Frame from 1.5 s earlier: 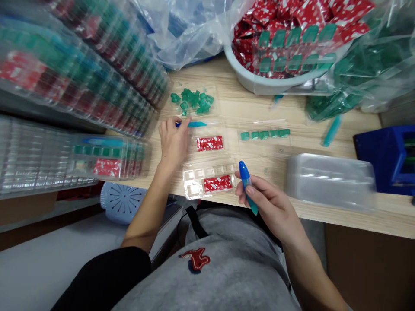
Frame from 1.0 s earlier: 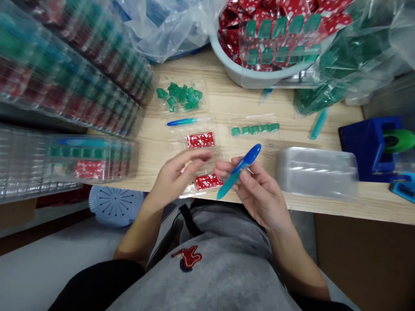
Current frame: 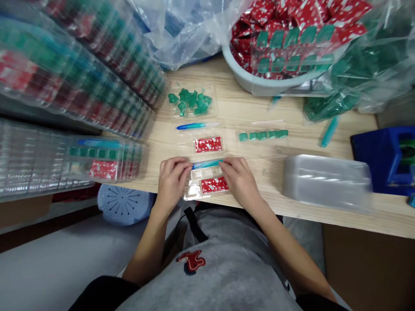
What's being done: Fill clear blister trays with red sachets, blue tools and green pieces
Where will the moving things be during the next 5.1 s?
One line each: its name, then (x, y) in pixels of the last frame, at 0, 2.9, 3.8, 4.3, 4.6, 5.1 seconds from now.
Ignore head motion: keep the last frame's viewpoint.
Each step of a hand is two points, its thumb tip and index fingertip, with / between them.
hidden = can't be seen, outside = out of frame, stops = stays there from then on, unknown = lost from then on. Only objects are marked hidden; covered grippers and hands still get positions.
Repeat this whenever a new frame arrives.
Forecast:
left hand: (189, 168)/(192, 166) (202, 150)/(205, 146) (253, 177)/(254, 169) (246, 180)/(246, 177) (246, 168)/(234, 168) (261, 173)/(246, 172)

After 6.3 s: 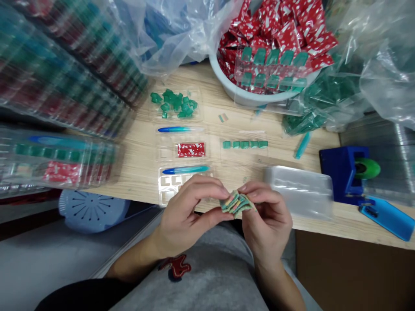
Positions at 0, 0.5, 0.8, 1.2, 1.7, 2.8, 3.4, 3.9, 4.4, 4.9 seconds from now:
bunch of small striped pads: (236, 204) (228, 206) (225, 198) (171, 181) (168, 194) hidden (168, 196) stops
small stack of striped pads: hidden hidden hidden (225, 196) (217, 188) (205, 193) (228, 197) (242, 193) (222, 118) (229, 128)
left hand: (231, 213)/(231, 194) (220, 209)/(228, 198) (213, 203)/(225, 191) (168, 185)/(168, 177) (165, 198)/(166, 193) (196, 193)/(199, 194) (218, 195)/(220, 197) (233, 187)/(236, 185) (221, 117)/(222, 118) (229, 126)/(228, 127)
right hand: (242, 200)/(248, 199) (236, 207)/(238, 204) (228, 199)/(232, 198) (220, 196)/(224, 193) (214, 188)/(218, 185) (210, 196)/(204, 189) (249, 182)/(226, 173) (261, 181)/(242, 168) (257, 188)/(252, 177) (243, 179)/(242, 168)

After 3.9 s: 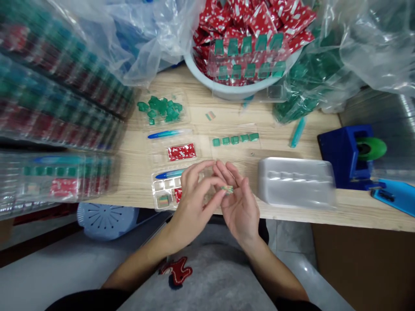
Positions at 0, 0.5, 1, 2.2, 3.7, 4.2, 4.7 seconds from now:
small stack of striped pads: (228, 189) (208, 115) (213, 125) (158, 154) hidden (158, 158) (158, 158)
left hand: (219, 184)/(222, 182) (208, 115)/(210, 115) (213, 123)/(212, 124) (153, 153)/(154, 154) (156, 165)/(163, 157) (149, 165)/(150, 163) (149, 165)/(155, 162)
right hand: (245, 174)/(227, 164) (244, 182)/(239, 171) (229, 175)/(226, 163) unknown

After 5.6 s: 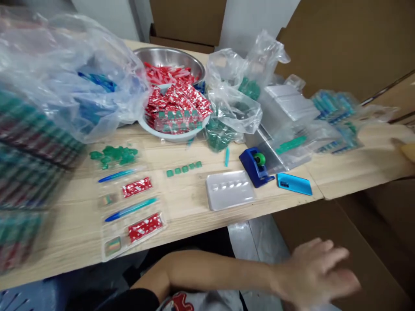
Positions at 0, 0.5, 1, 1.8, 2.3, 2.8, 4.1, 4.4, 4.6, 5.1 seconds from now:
clear lid with five green pieces: (184, 169) (184, 169) (184, 169) (180, 181) (200, 175) (196, 180) (143, 212) (137, 214) stops
left hand: (339, 259)/(343, 260) (296, 239)/(301, 235) (181, 180)/(185, 183) (173, 210)/(182, 205) (161, 189)/(171, 185) (219, 220)/(207, 184) (105, 228)/(101, 214) (98, 220)/(98, 210) (126, 172)/(132, 165) (177, 124)/(179, 124)

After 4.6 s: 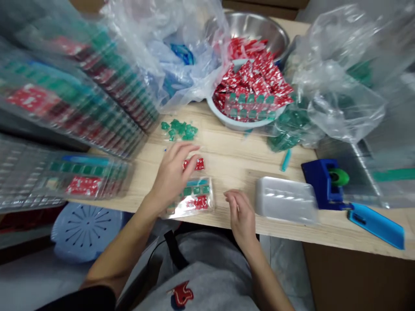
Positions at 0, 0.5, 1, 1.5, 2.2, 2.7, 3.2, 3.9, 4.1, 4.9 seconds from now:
blue and teal pen-shaped tool: (179, 149) (179, 149) (179, 149) (179, 149) (179, 149) (169, 142) (162, 159) (180, 182) (179, 183) (182, 154)
clear blister tray with red sachet: (189, 198) (189, 198) (189, 198) (189, 198) (189, 198) (189, 198) (189, 198) (191, 200) (190, 201) (191, 182)
clear blister tray with red sachet: (193, 161) (193, 161) (193, 161) (193, 161) (187, 161) (181, 156) (180, 177) (190, 196) (190, 197) (191, 177)
small stack of striped pads: (170, 168) (170, 168) (170, 168) (170, 168) (170, 168) (163, 167) (151, 194) (170, 208) (170, 208) (155, 173)
clear lid with five green pieces: (252, 98) (253, 100) (232, 82) (185, 138) (186, 154) (181, 149) (182, 168) (189, 189) (189, 191) (195, 166)
left hand: (198, 156)/(202, 150) (248, 114)/(251, 115) (208, 104)/(199, 110) (149, 152)/(148, 138) (166, 167)/(161, 157) (152, 161)/(154, 151) (136, 189)/(132, 171) (162, 203)/(166, 196) (164, 200)/(166, 195) (128, 188)/(145, 168)
right hand: (230, 196)/(223, 199) (237, 205)/(228, 202) (244, 178)/(239, 165) (219, 157)/(222, 146) (203, 149)/(204, 146) (199, 148)/(200, 145) (203, 176)/(206, 157) (207, 195)/(206, 196) (204, 199)/(207, 196) (203, 183)/(205, 173)

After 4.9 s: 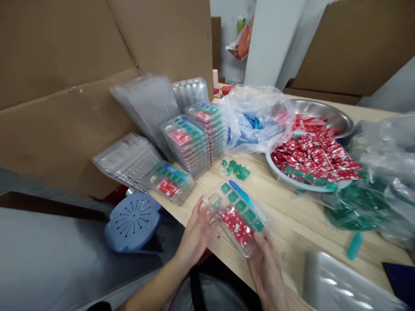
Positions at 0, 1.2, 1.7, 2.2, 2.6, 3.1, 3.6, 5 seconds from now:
clear blister tray with red sachet: (235, 221) (204, 111) (202, 107) stops
clear blister tray with red sachet: (236, 216) (203, 108) (202, 104) stops
clear lid with five green pieces: (241, 206) (209, 105) (207, 102) stops
empty clear blister tray: (117, 154) (117, 154) (117, 154) (117, 154) (117, 154) (126, 155) (110, 122) (257, 244)
left hand: (206, 206)/(209, 194) (210, 85)/(206, 85) (224, 143)/(218, 125) (161, 161)/(163, 154) (124, 152)/(125, 153) (132, 153)/(131, 156) (125, 146)/(130, 143) unknown
right hand: (254, 227)/(253, 218) (284, 268)/(277, 251) (278, 261)/(272, 242) (253, 227)/(262, 209) (254, 238)/(256, 222) (250, 243)/(250, 227) (239, 236)/(237, 223) (238, 245)/(237, 232)

